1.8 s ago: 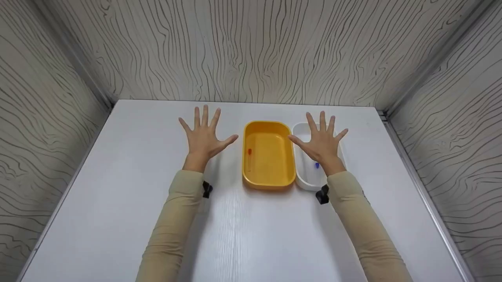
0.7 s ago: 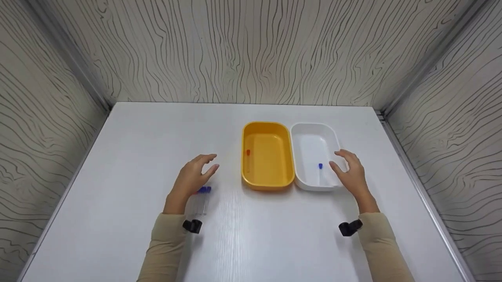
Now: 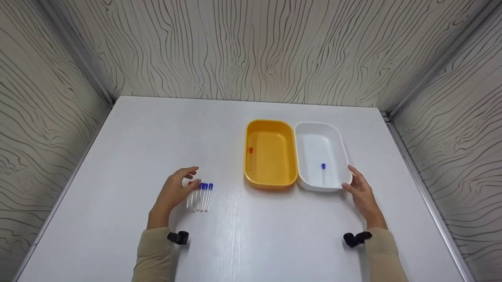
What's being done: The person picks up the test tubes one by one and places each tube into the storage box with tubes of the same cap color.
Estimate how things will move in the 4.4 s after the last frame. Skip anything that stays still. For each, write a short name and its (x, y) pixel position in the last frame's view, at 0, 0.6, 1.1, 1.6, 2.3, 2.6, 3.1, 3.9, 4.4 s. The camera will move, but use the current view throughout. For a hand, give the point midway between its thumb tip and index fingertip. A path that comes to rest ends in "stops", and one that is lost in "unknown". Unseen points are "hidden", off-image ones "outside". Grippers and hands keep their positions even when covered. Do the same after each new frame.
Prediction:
red-capped test tube: (189, 196) (189, 196) (188, 196) (187, 195) (187, 195) (183, 191) (189, 179) (226, 164) (252, 162)
left hand: (206, 183) (193, 202) (196, 200) (194, 201) (194, 201) (192, 197) (197, 186) (233, 170) (258, 169)

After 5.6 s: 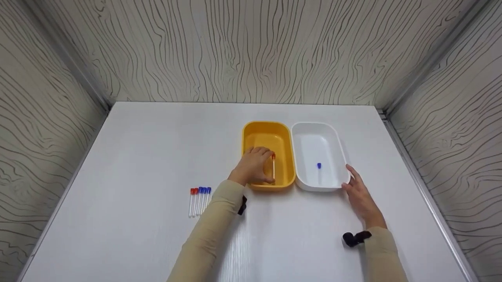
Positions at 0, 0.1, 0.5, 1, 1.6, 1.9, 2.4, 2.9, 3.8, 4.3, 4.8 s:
left hand: (281, 173) (281, 174) (283, 173) (273, 170) (249, 174) (235, 180) (215, 192) (203, 205) (200, 209) (200, 208) (198, 204)

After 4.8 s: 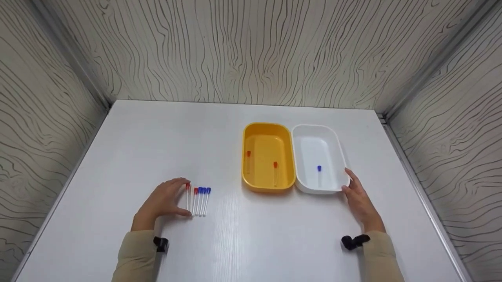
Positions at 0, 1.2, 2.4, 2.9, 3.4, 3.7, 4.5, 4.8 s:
red-capped test tube: (188, 198) (215, 182) (240, 166) (255, 165) (265, 167) (268, 167) (272, 170) (271, 174)
left hand: (198, 205) (224, 189) (249, 173) (264, 172) (274, 174) (277, 174) (280, 176) (281, 177)

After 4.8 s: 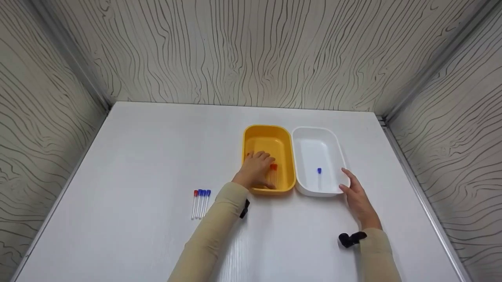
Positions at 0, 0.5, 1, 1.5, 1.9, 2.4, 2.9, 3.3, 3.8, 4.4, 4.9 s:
left hand: (281, 180) (282, 178) (279, 173) (266, 173) (255, 174) (235, 178) (220, 187) (213, 198) (206, 207) (203, 211) (203, 211)

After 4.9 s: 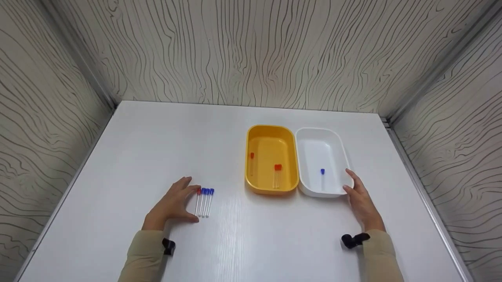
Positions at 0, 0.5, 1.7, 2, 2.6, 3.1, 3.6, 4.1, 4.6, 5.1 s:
red-capped test tube: (197, 203) (196, 202) (196, 200) (196, 198) (198, 195) (200, 191) (208, 184) (218, 177) (233, 172) (250, 169)
left hand: (206, 210) (205, 210) (203, 207) (204, 206) (206, 202) (208, 199) (216, 191) (225, 184) (241, 178) (257, 176)

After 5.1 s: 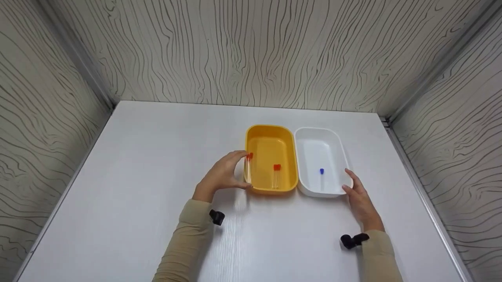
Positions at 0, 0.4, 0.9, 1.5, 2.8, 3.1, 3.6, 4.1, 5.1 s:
red-capped test tube: (249, 169) (259, 169) (266, 168) (270, 172) (268, 177) stops
left hand: (256, 176) (267, 176) (274, 175) (278, 180) (283, 177) (282, 173) (276, 171) (262, 174) (234, 182)

